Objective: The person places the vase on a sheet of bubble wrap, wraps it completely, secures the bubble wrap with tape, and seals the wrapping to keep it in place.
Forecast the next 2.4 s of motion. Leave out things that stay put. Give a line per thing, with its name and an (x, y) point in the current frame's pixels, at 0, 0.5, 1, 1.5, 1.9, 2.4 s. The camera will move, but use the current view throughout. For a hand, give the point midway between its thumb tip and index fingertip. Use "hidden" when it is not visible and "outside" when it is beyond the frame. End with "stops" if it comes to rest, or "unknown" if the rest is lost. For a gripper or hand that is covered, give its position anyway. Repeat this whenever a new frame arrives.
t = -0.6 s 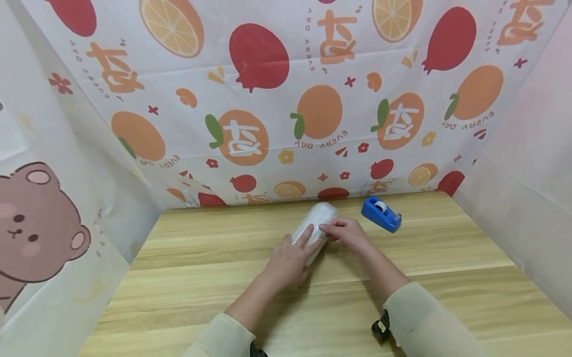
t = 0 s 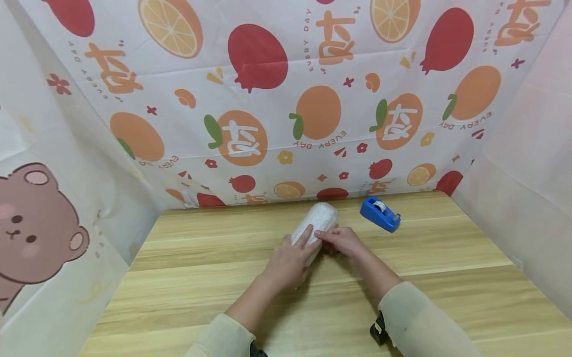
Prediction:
bubble-wrapped vase: (309, 238) (309, 237) (310, 238) (308, 240) (307, 250) hidden

